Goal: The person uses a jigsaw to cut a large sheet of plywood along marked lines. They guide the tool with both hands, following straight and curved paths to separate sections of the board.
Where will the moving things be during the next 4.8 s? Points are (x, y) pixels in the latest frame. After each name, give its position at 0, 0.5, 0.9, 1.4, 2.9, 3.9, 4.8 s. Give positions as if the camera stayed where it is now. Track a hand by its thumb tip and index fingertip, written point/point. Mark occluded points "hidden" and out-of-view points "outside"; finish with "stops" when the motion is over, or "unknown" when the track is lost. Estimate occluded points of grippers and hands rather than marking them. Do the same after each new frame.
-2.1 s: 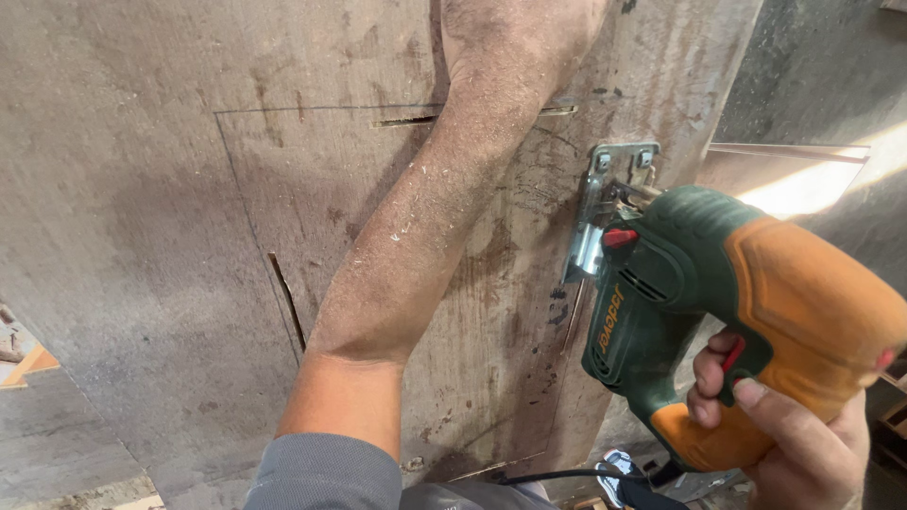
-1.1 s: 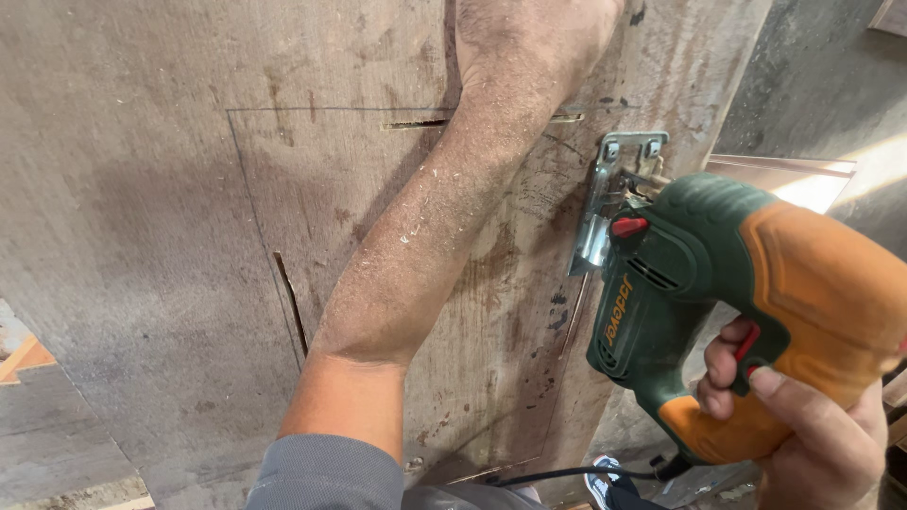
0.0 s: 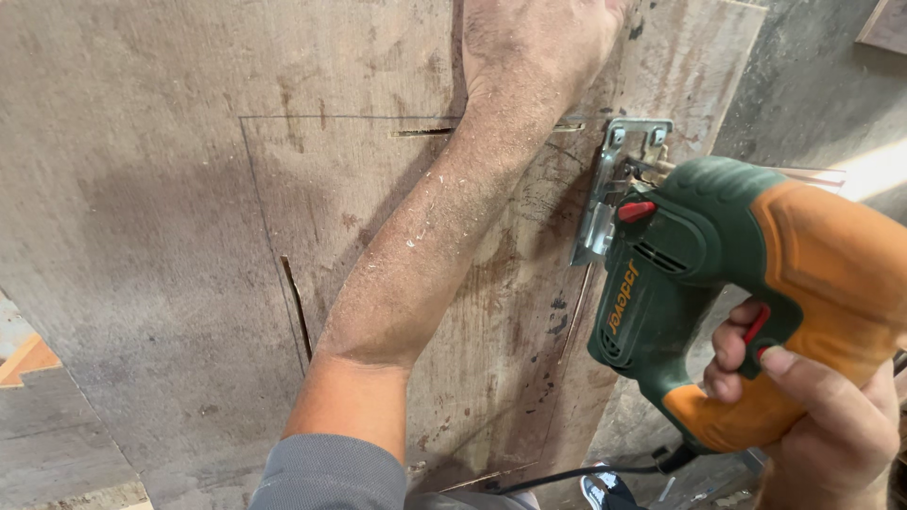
green and orange corded jigsaw: (744, 280) (749, 268) (753, 257) (759, 248) (847, 499) hidden outside
left hand: outside/(585, 19) outside outside outside (477, 229)/(440, 175) outside (552, 285)/(494, 308)
right hand: (796, 364)/(776, 306) (802, 350)/(772, 308) (809, 338)/(775, 303) (818, 330)/(790, 283) outside/(859, 498) unknown

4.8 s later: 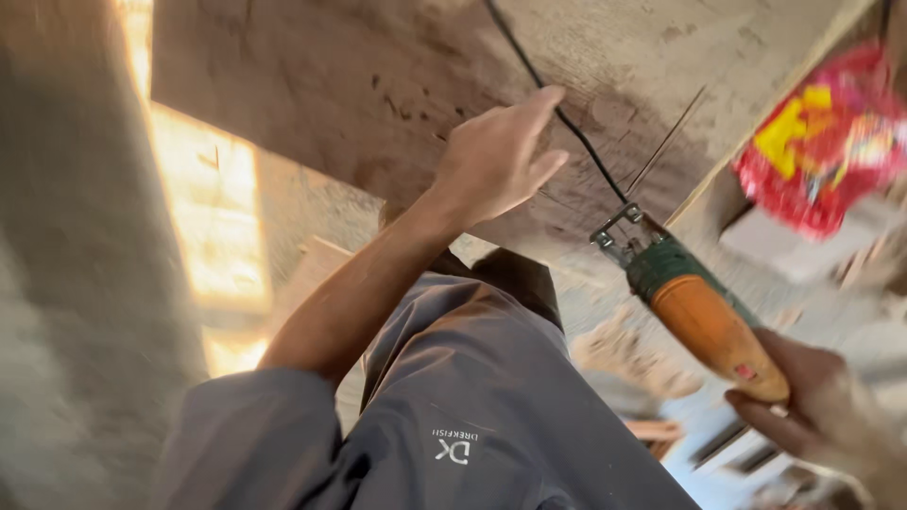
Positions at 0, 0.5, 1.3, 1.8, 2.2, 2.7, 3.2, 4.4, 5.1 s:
green and orange corded jigsaw: (687, 305) (666, 260) (668, 245) (657, 244) (638, 231) (611, 258) (621, 242) (666, 211) (649, 202)
left hand: (553, 151)/(545, 96) (492, 223)/(464, 209) (551, 215)/(502, 204) (563, 207)/(509, 205) (554, 195)/(514, 188) (579, 146)/(572, 141) (612, 96)/(616, 80) (507, 187)/(512, 185) (509, 187)/(516, 189)
right hand: (722, 396)/(725, 348) (735, 336)/(720, 297) (730, 314)/(715, 283) (709, 304)/(696, 268) (683, 290)/(676, 270) (634, 324)/(635, 277) (648, 296)/(645, 258) (717, 282)/(710, 262) (702, 275)/(691, 261)

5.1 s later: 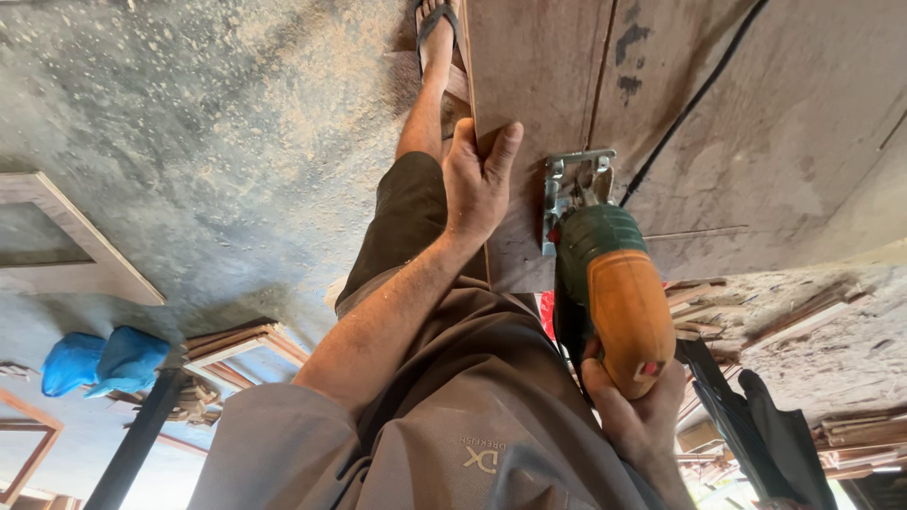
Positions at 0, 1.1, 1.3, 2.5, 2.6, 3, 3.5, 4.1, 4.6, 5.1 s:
green and orange corded jigsaw: (609, 276) (620, 276) (622, 275) (624, 269) (624, 268) (632, 263) (636, 255) (626, 220) (625, 83) (650, 103)
left hand: (514, 130)/(502, 136) (520, 131)/(506, 140) (520, 130)/(505, 137) (517, 138)/(502, 140) (515, 139)/(502, 140) (520, 142)/(506, 142) (522, 143)/(503, 140) (531, 127)/(505, 129) (551, 83)/(509, 62) (546, 75)/(511, 67)
right hand: (590, 368)/(590, 349) (601, 371)/(604, 345) (601, 371)/(603, 347) (604, 369)/(605, 350) (603, 368)/(605, 350) (609, 363)/(608, 346) (612, 360)/(612, 339) (620, 320)/(617, 306) (640, 82)/(640, 70) (627, 100)/(630, 88)

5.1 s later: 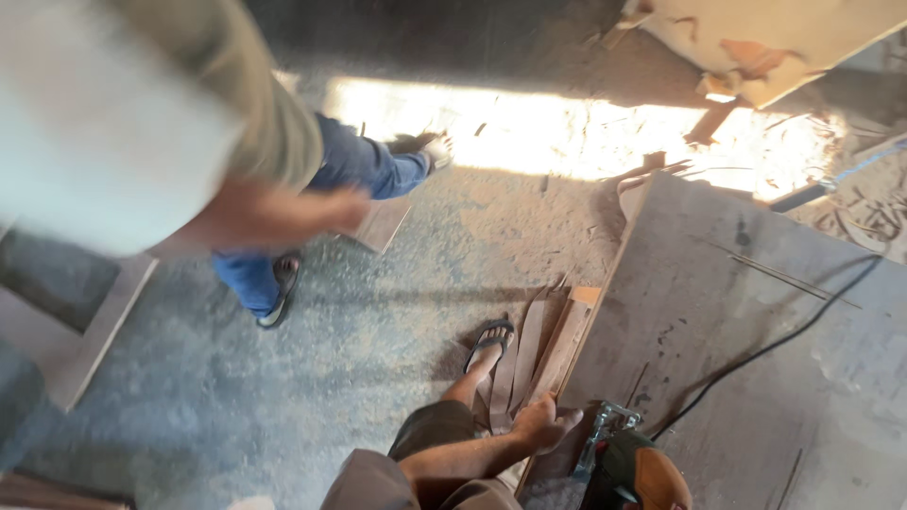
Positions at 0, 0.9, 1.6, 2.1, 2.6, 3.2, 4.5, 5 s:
green and orange corded jigsaw: (633, 465) (611, 452) (613, 447) (605, 487) outside outside outside (609, 509)
right hand: (621, 455)/(621, 450) (604, 468)/(606, 465) (606, 443)/(605, 452) (595, 509)/(599, 500) outside outside outside outside

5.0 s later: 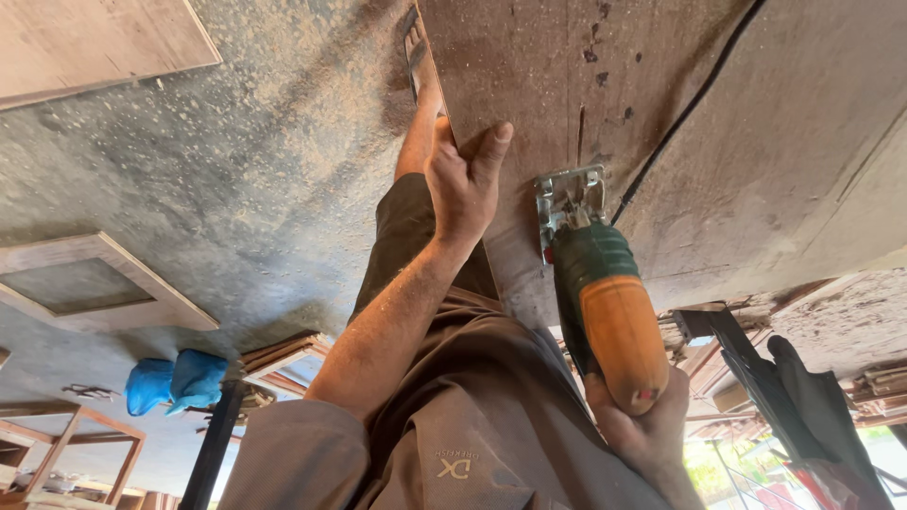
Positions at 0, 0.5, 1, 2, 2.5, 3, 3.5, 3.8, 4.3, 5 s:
green and orange corded jigsaw: (599, 288) (599, 282) (597, 283) (595, 278) (597, 276) (599, 275) (568, 278) (579, 269) (608, 272) (622, 271)
left hand: (505, 129)/(495, 129) (506, 129)/(490, 124) (504, 131)/(489, 131) (501, 144)/(484, 142) (502, 148)/(482, 141) (507, 152)/(487, 139) (486, 154)/(469, 140) (485, 146)/(470, 138) (509, 133)/(495, 124) (512, 5)/outside
right hand: (593, 381)/(600, 370) (594, 374)/(602, 364) (591, 376)/(600, 365) (591, 377)/(603, 360) (593, 372)/(607, 352) (596, 375)/(609, 354) (570, 389)/(592, 364) (578, 371)/(597, 351) (596, 347)/(612, 326) (607, 365)/(617, 365)

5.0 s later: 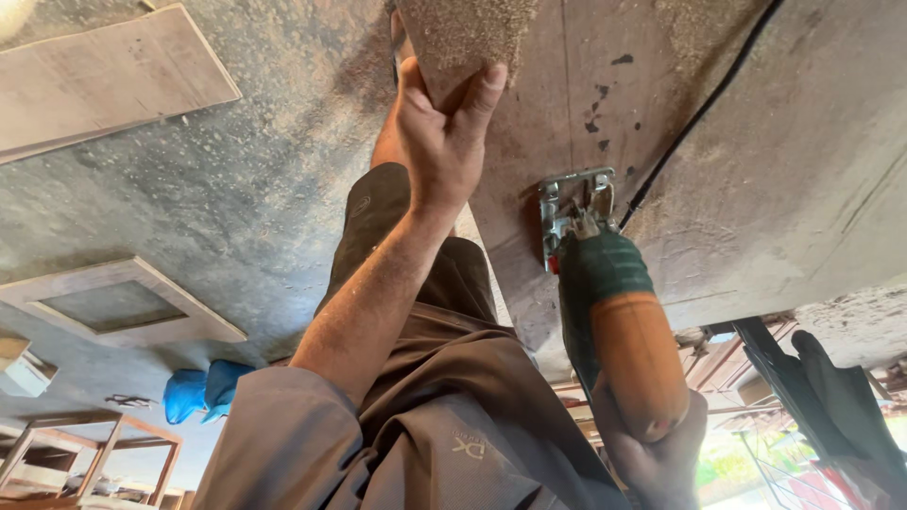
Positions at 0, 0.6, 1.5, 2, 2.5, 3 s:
green and orange corded jigsaw: (612, 300) (614, 297) (622, 297) (632, 306) stops
left hand: (494, 79)/(471, 61) (494, 86)/(471, 61) (489, 350)/(489, 337) outside outside/(490, 0) outside/(487, 1)
right hand: (598, 389)/(609, 388) (601, 388)/(612, 375) (604, 384)/(617, 364) (610, 404)/(620, 380) stops

